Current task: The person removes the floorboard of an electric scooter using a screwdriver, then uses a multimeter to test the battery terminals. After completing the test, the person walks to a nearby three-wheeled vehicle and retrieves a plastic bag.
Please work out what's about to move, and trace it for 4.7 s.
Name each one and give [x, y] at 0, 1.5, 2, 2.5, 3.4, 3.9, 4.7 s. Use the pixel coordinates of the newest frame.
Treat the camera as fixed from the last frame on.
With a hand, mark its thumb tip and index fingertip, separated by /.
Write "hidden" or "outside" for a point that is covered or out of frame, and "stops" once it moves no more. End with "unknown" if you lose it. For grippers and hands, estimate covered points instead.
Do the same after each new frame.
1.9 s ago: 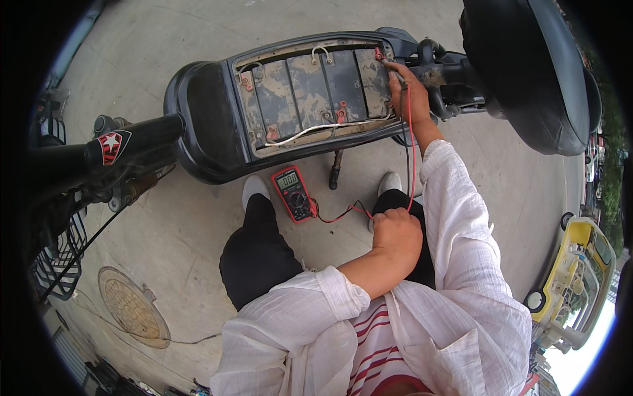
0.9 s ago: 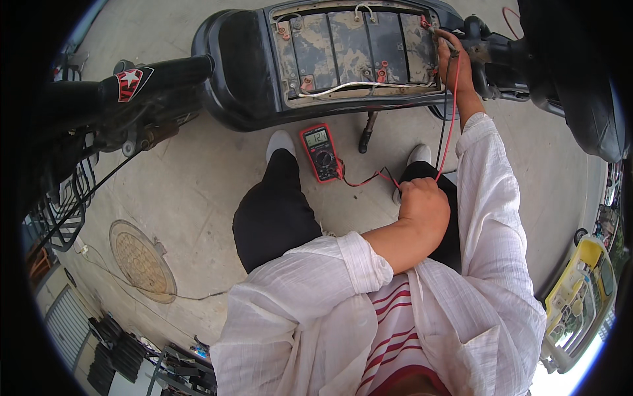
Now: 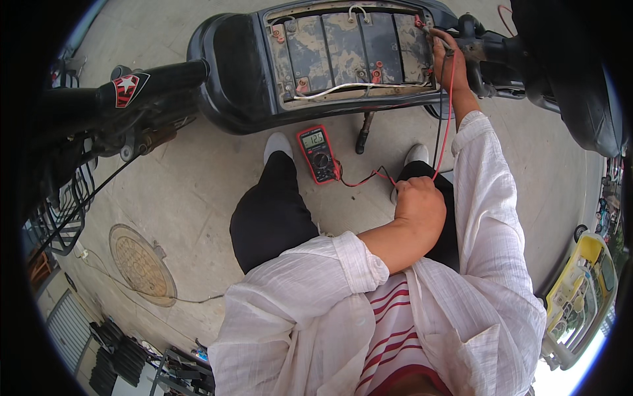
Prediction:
gray test probe with black lead: [441, 41] [432, 40] [429, 43] [440, 43] [429, 41] [396, 52] [389, 44]
gray test probe with red lead: [449, 54] hidden hidden [446, 55] [424, 58] [408, 72] [405, 66]
left hand: [429, 208]/[423, 194] [417, 212]/[412, 197] [408, 206]/[410, 183] [431, 219]/[422, 200] [434, 217]/[425, 204] [428, 213]/[425, 204] [426, 211]/[424, 202]
right hand: [435, 38]/[431, 30] [429, 42]/[424, 35] [428, 39]/[426, 35] [437, 43]/[432, 34] [429, 39]/[421, 36] [395, 56]/[388, 49] [389, 49]/[383, 39]

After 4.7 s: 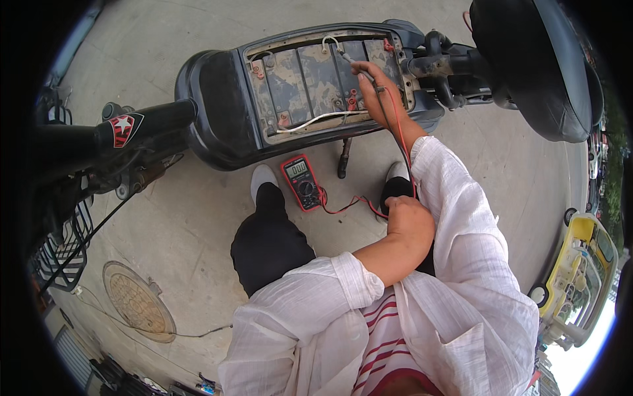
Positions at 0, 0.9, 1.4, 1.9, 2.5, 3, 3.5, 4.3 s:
gray test probe with black lead: [362, 71] [360, 67] [361, 67] [360, 69] [351, 74] stops
gray test probe with red lead: [378, 91] [375, 85] [375, 84] [374, 85] [359, 96] [360, 94] [365, 87] [360, 85]
right hand: [362, 77]/[356, 67] [361, 71]/[355, 60] [360, 72]/[355, 59] [359, 74]/[352, 65] [351, 80]/[343, 73] [349, 79]/[342, 70] [348, 76]/[341, 67] [344, 75]/[339, 66]

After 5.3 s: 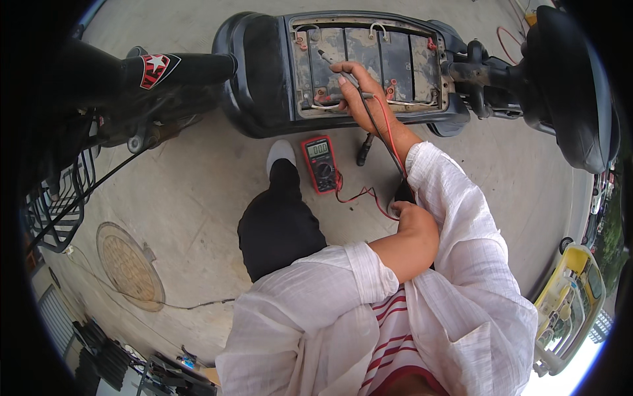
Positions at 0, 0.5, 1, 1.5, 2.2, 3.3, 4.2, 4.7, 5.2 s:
gray test probe with black lead: [341, 72] [336, 68] [333, 77] [338, 77] [336, 77] [341, 60] [327, 46] hidden hidden
gray test probe with red lead: [342, 97] [340, 92] [340, 100] [344, 98] [343, 102] [346, 80] [324, 83] [341, 74] [337, 78]
right hand: [343, 79]/[334, 69] [336, 76]/[330, 65] [334, 84]/[327, 72] [338, 83]/[332, 71] [337, 83]/[331, 70] [336, 62]/[333, 52] [319, 67]/[333, 49] [333, 61]/[333, 55] [328, 65]/[327, 62]

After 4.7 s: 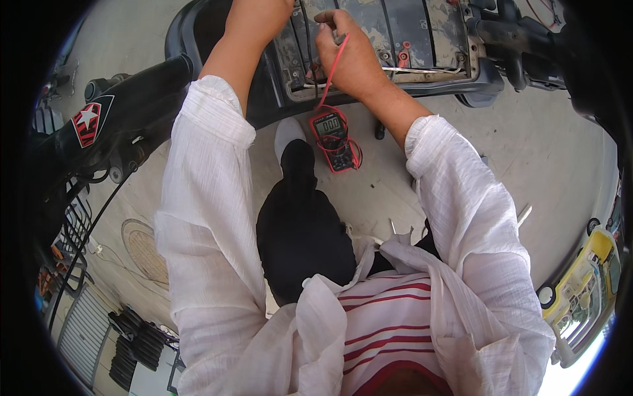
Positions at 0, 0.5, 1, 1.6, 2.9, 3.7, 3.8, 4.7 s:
gray test probe with red lead: [336, 42] [331, 47] [330, 47] [330, 51] [331, 49] [330, 64] [332, 62] [316, 64]
right hand: [321, 28]/[322, 20] [316, 34]/[316, 30] [316, 31]/[316, 27] [316, 34]/[316, 31] [319, 30]/[316, 27] [310, 52]/[307, 49] [310, 51]/[307, 48] [298, 50]/[296, 47]

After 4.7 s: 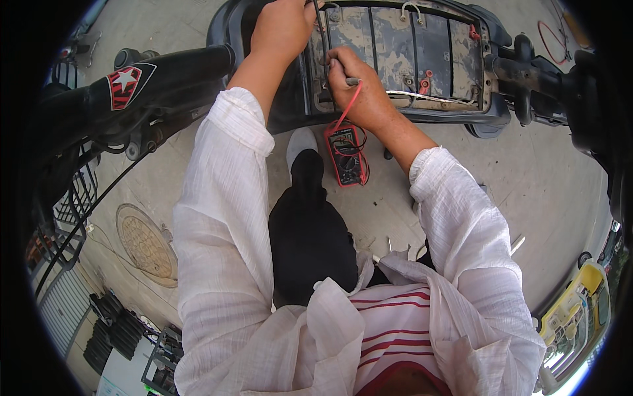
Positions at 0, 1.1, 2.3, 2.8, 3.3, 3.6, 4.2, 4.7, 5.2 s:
gray test probe with black lead: hidden hidden [387, 231] [380, 213] [374, 212] [371, 212] [364, 212] stops
gray test probe with red lead: [347, 80] [346, 80] [389, 238] [378, 222] [372, 223] [369, 224] [362, 225] stops
left hand: [317, 3]/[309, 2] [316, 3]/[309, 1] [384, 270]/[383, 249] [385, 243]/[382, 218] [391, 241]/[387, 220] [390, 218]/[384, 196] [367, 196]/[359, 153] [375, 92]/[361, 51] [364, 107]/[348, 68]
right hand: [333, 64]/[331, 60] [330, 63]/[327, 61] [391, 246]/[391, 237] [384, 233]/[380, 227] [373, 234]/[376, 226] [395, 249]/[399, 238] [432, 214]/[438, 204] [453, 239]/[461, 218] [442, 244]/[450, 224]

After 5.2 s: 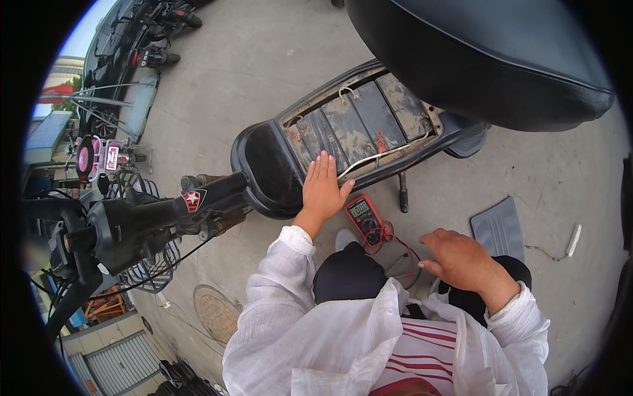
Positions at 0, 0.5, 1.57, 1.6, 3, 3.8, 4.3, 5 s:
left hand: [350, 180]/[330, 156] [355, 147]/[343, 122] [354, 154]/[356, 129] [361, 158]/[365, 132] [414, 142]/[420, 125] [412, 110]/[403, 93] [403, 155]/[410, 133] [341, 168]/[309, 157]
right hand: [425, 265]/[430, 246] [421, 273]/[424, 252] [424, 283]/[432, 266] [423, 284]/[431, 267] [417, 288]/[423, 267] [416, 289]/[422, 269] [417, 288]/[420, 265] [418, 287]/[424, 271]

